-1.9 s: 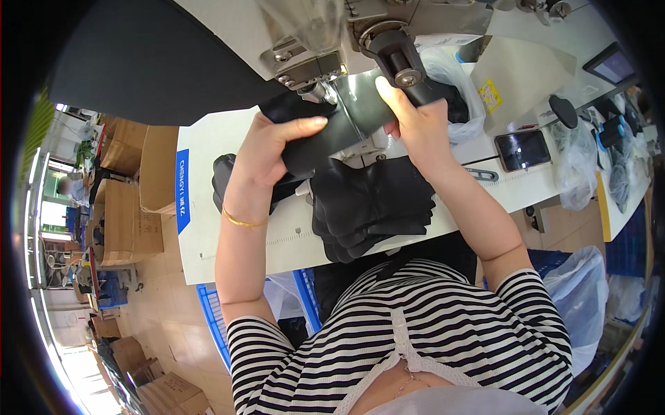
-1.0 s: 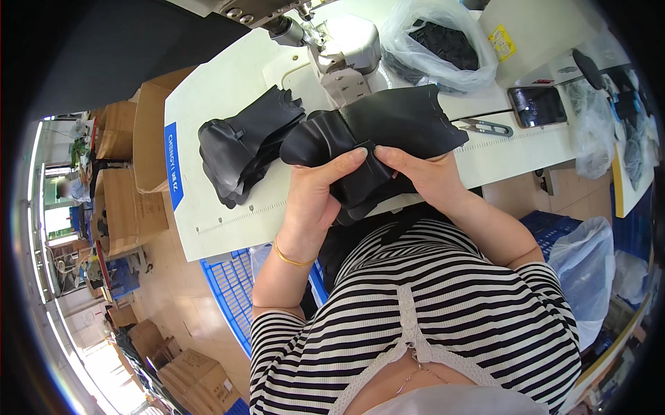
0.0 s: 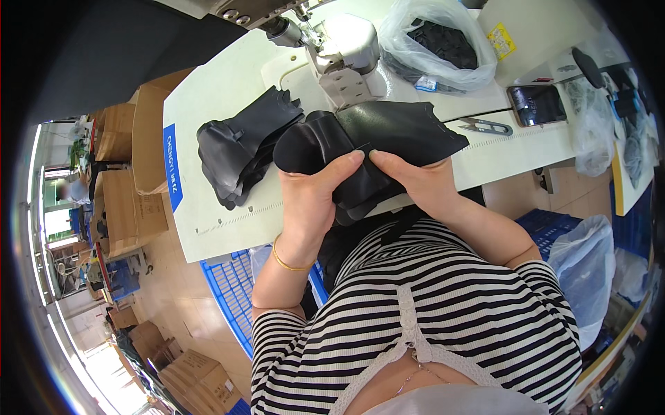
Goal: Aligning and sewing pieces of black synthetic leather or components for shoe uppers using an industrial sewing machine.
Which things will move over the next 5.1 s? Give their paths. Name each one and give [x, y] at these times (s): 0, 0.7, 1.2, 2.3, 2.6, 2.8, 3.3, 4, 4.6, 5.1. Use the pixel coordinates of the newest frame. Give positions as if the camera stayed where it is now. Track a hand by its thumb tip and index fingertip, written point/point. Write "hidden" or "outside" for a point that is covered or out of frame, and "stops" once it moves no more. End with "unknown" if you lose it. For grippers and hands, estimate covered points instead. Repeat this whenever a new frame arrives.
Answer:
black leather shoe upper: [368, 138] [338, 67] [335, 61] [334, 58] [332, 60] [333, 95] [257, 127] [245, 135] stops
black leather shoe upper: [369, 203] [369, 203] [369, 203] [369, 203] [369, 203] [369, 203] [341, 167] [347, 160] [365, 150] [362, 152]
small black tab: hidden hidden hidden hidden hidden hidden hidden hidden [440, 41] [423, 60]
left hand: [358, 155]/[346, 134] [313, 73]/[309, 61] [306, 50]/[301, 45] [296, 53]/[298, 45] [284, 48]/[285, 39] [277, 84]/[279, 73] [215, 123]/[224, 124] [353, 167]/[335, 132] [339, 161]/[340, 149] [335, 151]/[339, 148]

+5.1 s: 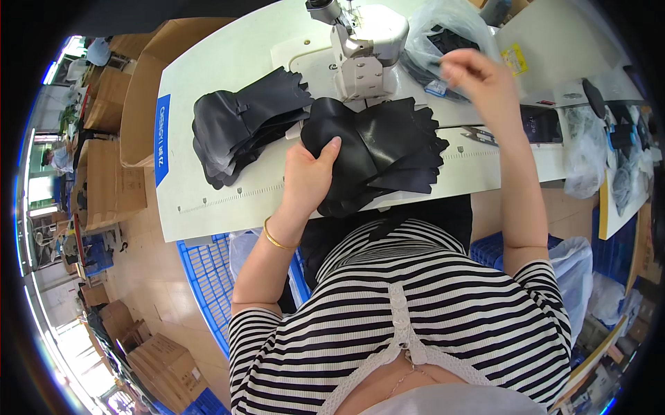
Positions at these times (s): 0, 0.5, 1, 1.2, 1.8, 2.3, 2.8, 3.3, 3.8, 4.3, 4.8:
black leather shoe upper: [368, 143] [359, 141] [373, 149] [380, 148] [389, 152] [390, 153] [393, 148] [372, 72] [362, 41] [361, 40] [362, 33]
small black tab: [441, 64] [362, 139] [378, 162] [378, 158] [378, 158] [381, 164] [382, 161] [360, 87] hidden hidden hidden
left hand: [339, 139]/[342, 137] [357, 146]/[351, 135] [374, 165]/[359, 135] [368, 162]/[354, 130] [351, 146]/[350, 128] [374, 168]/[366, 137] [376, 163]/[366, 129] [352, 88]/[343, 62] [339, 35]/[331, 20] [331, 38]/[329, 17] [326, 29]/[330, 21]
right hand: [446, 73]/[442, 64] [372, 141]/[379, 140] [411, 137]/[391, 128] [399, 158]/[397, 136] [391, 166]/[393, 141] [392, 171]/[393, 152] [424, 148]/[416, 135] [418, 67]/[412, 66] [406, 16]/[397, 26] [407, 15]/[398, 28] [399, 10]/[396, 15]

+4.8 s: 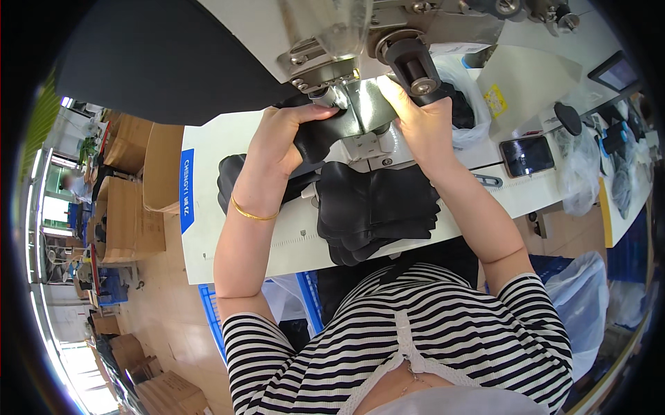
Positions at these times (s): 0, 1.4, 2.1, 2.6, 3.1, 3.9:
black leather shoe upper: [353, 112] [380, 182] [379, 185] [379, 184] [380, 184] [371, 180]
left hand: [326, 107]/[329, 98] [371, 192]/[366, 172] [359, 190]/[357, 174] [370, 195]/[363, 175] [366, 192]/[361, 175] [358, 191]/[353, 170]
right hand: [382, 84]/[381, 87] [386, 193]/[382, 172] [386, 196]/[383, 174] [387, 199]/[384, 176] [385, 199]/[384, 178] [389, 187]/[384, 176]

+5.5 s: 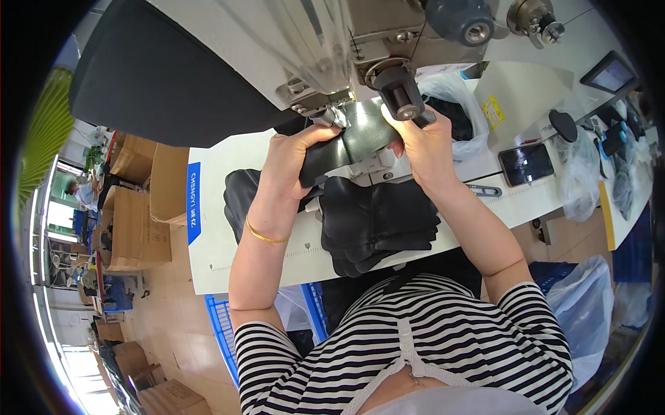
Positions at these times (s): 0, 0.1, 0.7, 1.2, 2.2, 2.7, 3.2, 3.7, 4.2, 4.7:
black leather shoe upper: [355, 137] [355, 136] [352, 133] [347, 144] [270, 188] stops
small black tab: hidden hidden hidden [341, 142] [267, 187] stops
small black tab: hidden hidden hidden hidden hidden hidden [443, 124] [391, 181] [364, 219] [373, 224]
left hand: [331, 128]/[333, 124] [331, 127]/[334, 124] [327, 125]/[332, 125] [286, 123]/[302, 153] [289, 206]/[278, 197] [338, 214]/[328, 208] [350, 213]/[349, 204] [356, 220]/[354, 211] [360, 219]/[357, 212] [368, 226]/[361, 211]

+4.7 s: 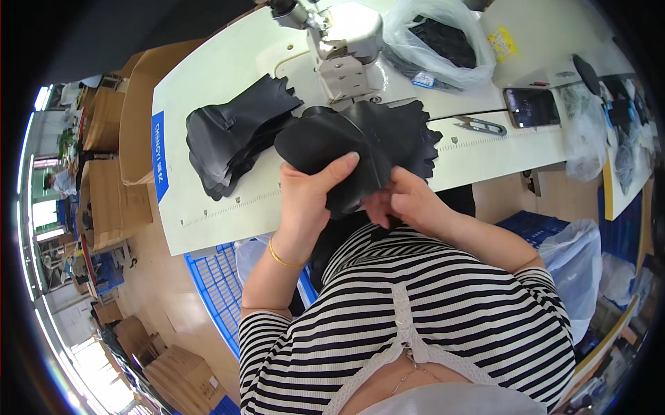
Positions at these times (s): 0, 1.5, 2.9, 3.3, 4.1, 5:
black leather shoe upper: [351, 148] [367, 149] [346, 78] [337, 59] [338, 53] [337, 48]
small black tab: [359, 156] [375, 164] [333, 76] hidden hidden hidden
left hand: [353, 158]/[343, 140] [368, 163]/[357, 138] [324, 79]/[315, 64] [311, 41]/[304, 33] [307, 39]/[304, 31] [312, 57]/[309, 39]
right hand: [376, 198]/[368, 190] [383, 169]/[381, 143] [396, 59]/[387, 68] [380, 22]/[376, 43] [377, 17]/[377, 39] [381, 18]/[372, 31]

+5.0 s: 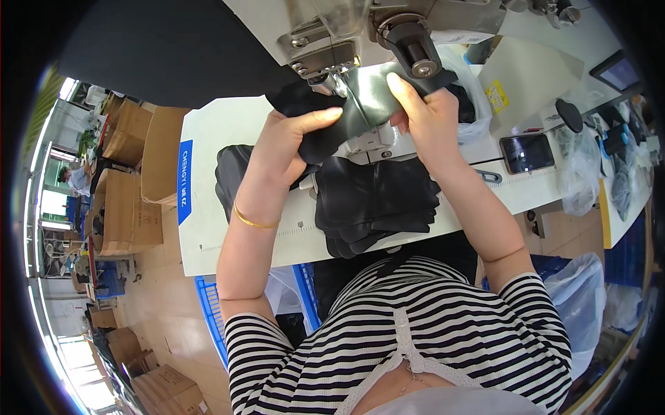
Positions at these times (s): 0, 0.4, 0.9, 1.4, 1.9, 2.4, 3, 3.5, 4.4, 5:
black leather shoe upper: [355, 104] [369, 169] [370, 172] [369, 173] [369, 176] [372, 175] [370, 176] [356, 142] [354, 108] [355, 109]
small black tab: hidden [358, 176] [371, 179] [371, 179] [370, 182] [370, 180] [370, 185] [354, 148] hidden hidden
left hand: [336, 117]/[335, 100] [350, 184]/[351, 165] [365, 182]/[356, 164] [361, 179]/[352, 168] [364, 186]/[354, 170] [348, 172]/[343, 158] [363, 187]/[356, 169] [346, 152]/[341, 137] [334, 101]/[332, 95] [333, 102]/[332, 95]
right hand: [392, 85]/[384, 96] [381, 176]/[379, 172] [380, 185]/[377, 177] [380, 183]/[377, 174] [378, 189]/[376, 179] [380, 186]/[377, 176] [377, 190]/[376, 178] [403, 133]/[396, 134] [392, 83]/[387, 86] [394, 83]/[387, 87]

